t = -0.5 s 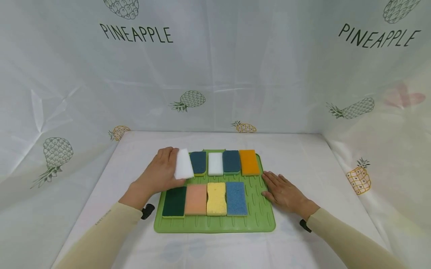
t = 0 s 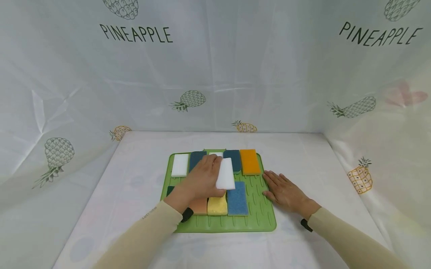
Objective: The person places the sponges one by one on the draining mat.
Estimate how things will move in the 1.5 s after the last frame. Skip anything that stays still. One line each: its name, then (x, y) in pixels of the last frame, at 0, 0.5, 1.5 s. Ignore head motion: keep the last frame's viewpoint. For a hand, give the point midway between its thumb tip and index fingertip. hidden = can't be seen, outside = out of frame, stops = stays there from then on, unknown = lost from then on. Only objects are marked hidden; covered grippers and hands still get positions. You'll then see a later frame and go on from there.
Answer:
white sponge: (226, 174) (258, 190) (260, 198)
left hand: (224, 176) (257, 192) (260, 201)

